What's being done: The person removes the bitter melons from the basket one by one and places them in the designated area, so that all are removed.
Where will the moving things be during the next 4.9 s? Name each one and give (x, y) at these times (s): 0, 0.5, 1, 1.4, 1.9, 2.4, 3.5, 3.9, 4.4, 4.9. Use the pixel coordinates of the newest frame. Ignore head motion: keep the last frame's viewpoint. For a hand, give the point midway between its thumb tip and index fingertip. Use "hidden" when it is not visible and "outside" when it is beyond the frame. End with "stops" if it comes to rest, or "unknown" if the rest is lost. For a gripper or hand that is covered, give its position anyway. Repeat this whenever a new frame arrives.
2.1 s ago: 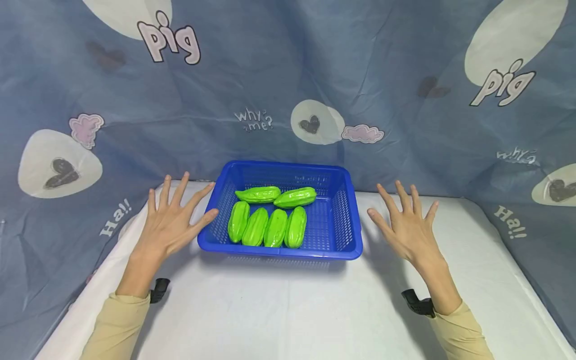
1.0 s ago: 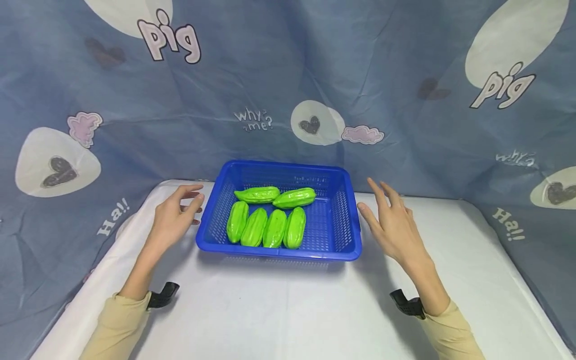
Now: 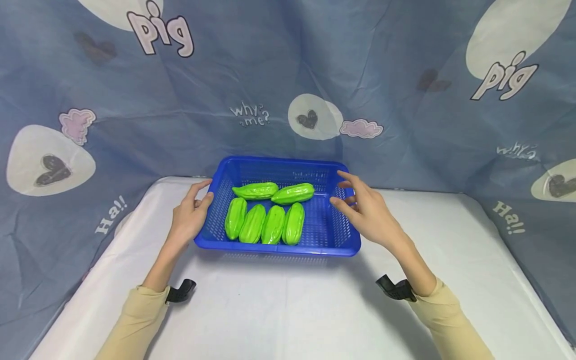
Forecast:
green bitter melon: (293, 223) (293, 223) (293, 223) (293, 223) (293, 223) (293, 224) (297, 225) (300, 222) (309, 217) (317, 203)
right hand: (329, 186) (312, 191) (302, 200) (294, 207) (289, 212) (285, 214) (283, 219) (286, 212) (298, 205) (309, 194)

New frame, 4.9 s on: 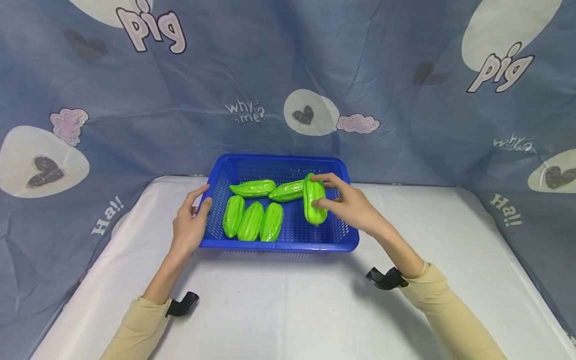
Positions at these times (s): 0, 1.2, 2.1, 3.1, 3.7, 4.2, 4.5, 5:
green bitter melon: (314, 200) (353, 186) (362, 186) (357, 198) stops
right hand: (306, 190) (353, 173) (365, 176) (354, 188) stops

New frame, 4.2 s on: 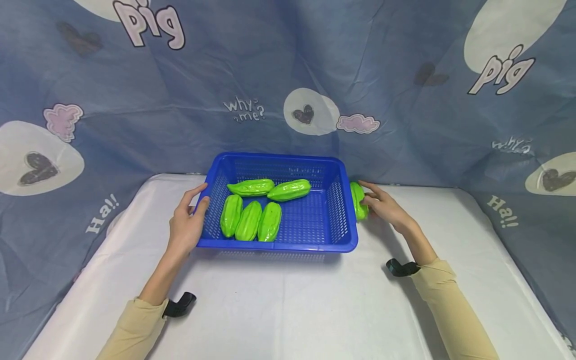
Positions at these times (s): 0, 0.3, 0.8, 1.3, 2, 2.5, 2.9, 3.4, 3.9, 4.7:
right hand: (355, 190) (354, 191) (355, 190) (372, 180) (358, 171) (333, 172) (319, 169) (303, 169) (297, 170) (275, 174)

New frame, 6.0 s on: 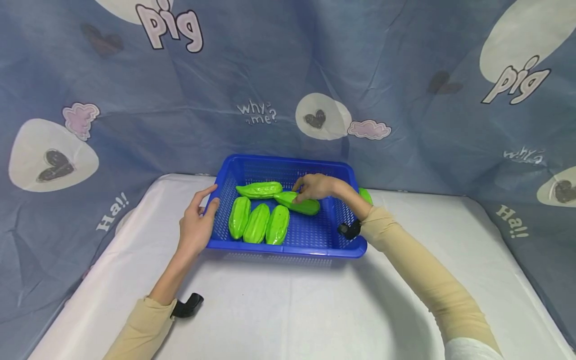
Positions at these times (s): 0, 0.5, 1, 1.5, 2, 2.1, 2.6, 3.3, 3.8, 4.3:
green bitter melon: (298, 203) (298, 203) (297, 201) (300, 195) (317, 188) (320, 186) (334, 183) (356, 181) (368, 185) (382, 190)
right hand: (286, 197) (286, 199) (286, 196) (289, 190) (309, 181) (313, 180) (330, 178) (354, 176) (366, 179) (381, 184)

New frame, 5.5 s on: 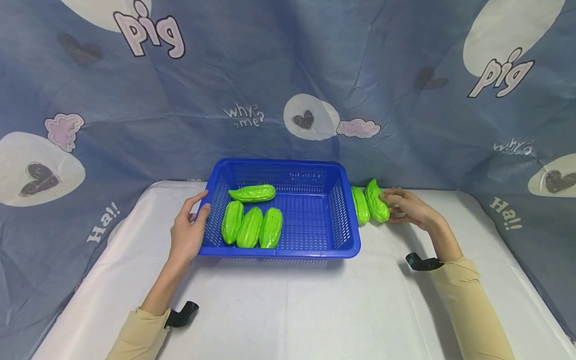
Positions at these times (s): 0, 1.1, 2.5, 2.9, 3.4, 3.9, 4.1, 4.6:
right hand: (375, 196) (376, 199) (375, 188) (360, 184) (344, 178) (324, 180) (316, 178) (299, 172)

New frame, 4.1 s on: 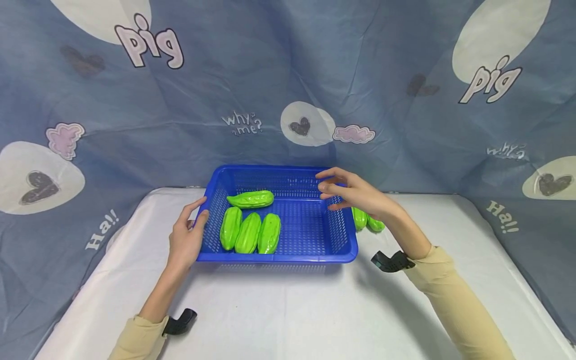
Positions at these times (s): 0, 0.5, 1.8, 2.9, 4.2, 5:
green bitter melon: (269, 234) (269, 234) (269, 234) (269, 233) (273, 223) (281, 201)
right hand: (313, 183) (296, 177) (266, 199) (262, 217) (263, 204) (276, 182)

